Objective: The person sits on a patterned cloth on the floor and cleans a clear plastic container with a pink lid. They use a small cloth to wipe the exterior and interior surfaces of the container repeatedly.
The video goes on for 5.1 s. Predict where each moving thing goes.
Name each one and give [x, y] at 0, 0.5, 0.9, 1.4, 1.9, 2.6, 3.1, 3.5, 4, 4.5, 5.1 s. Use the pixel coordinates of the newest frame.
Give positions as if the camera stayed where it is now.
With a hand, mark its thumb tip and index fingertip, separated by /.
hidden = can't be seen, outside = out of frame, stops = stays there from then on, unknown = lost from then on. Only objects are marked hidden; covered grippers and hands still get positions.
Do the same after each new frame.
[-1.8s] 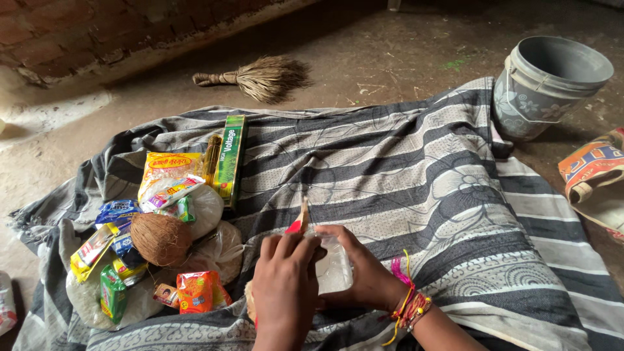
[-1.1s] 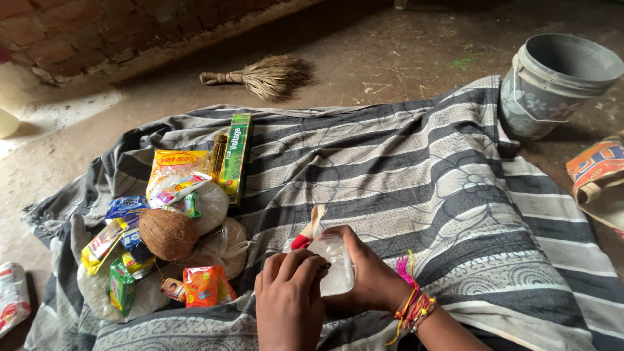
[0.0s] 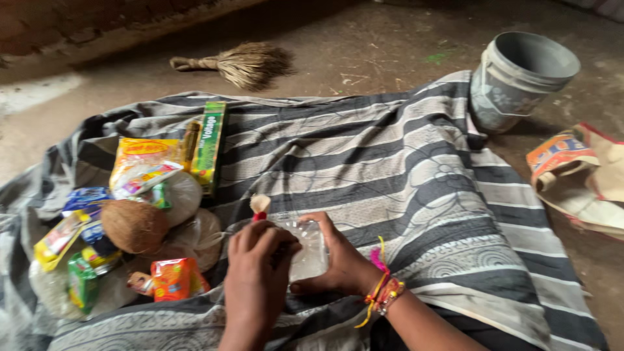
small red and beige cloth: [260, 213] [242, 206] [245, 236] [249, 275] [253, 316] [243, 224] [243, 229] [239, 229] [244, 229] [255, 301] [264, 303]
left hand: [293, 249]/[287, 240] [287, 241]/[285, 234] [272, 232]/[271, 228] [271, 229]/[267, 226] [270, 234]/[268, 230] [272, 233]/[273, 230] [265, 232]/[268, 230] [272, 236]/[272, 234] [268, 232]/[269, 230] [254, 235]/[260, 234] [266, 248]/[270, 250]

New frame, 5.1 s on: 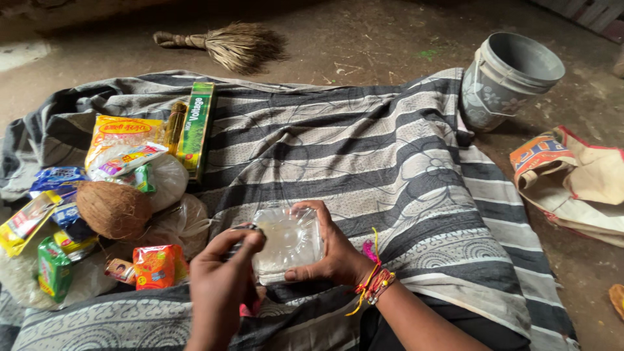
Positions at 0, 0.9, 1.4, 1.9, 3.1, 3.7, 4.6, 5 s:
small red and beige cloth: [253, 291] [249, 294] [249, 296] [259, 300] [255, 282] [235, 231] [287, 221] [290, 222]
left hand: [257, 235]/[260, 237] [261, 254]/[260, 255] [265, 264]/[265, 260] [282, 255]/[278, 252] [282, 260]/[279, 253] [292, 257]/[287, 247] [310, 267]/[308, 253] [316, 261]/[309, 254]
right hand: [289, 278]/[294, 209] [289, 277]/[295, 208] [292, 279]/[298, 209] [293, 278]/[299, 207] [290, 276]/[297, 207] [292, 274]/[297, 206] [295, 268]/[303, 206] [291, 262]/[298, 208]

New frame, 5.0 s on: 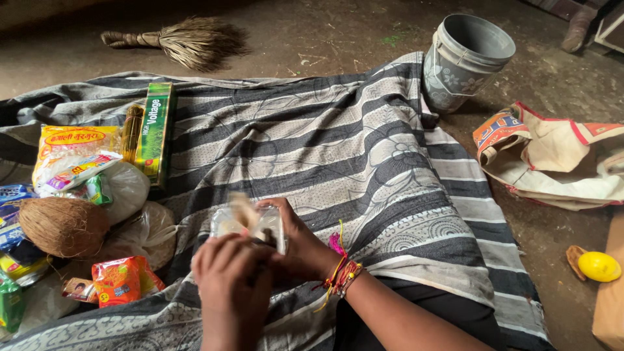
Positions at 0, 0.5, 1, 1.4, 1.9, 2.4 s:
clear plastic container: [250, 231] [246, 225] [252, 228] [259, 238] [265, 238] [272, 238]
small red and beige cloth: [246, 220] [254, 222] [254, 213] [221, 210] [227, 217] [253, 299]
left hand: [276, 258]/[269, 251] [282, 253]/[273, 244] [282, 240]/[271, 234] [252, 234]/[243, 229] [289, 236]/[296, 213] [263, 201]/[251, 165]
right hand: [256, 260]/[261, 205] [252, 253]/[262, 211] [253, 276]/[260, 210] [251, 276]/[257, 208] [262, 271]/[259, 217] [248, 277]/[257, 207]

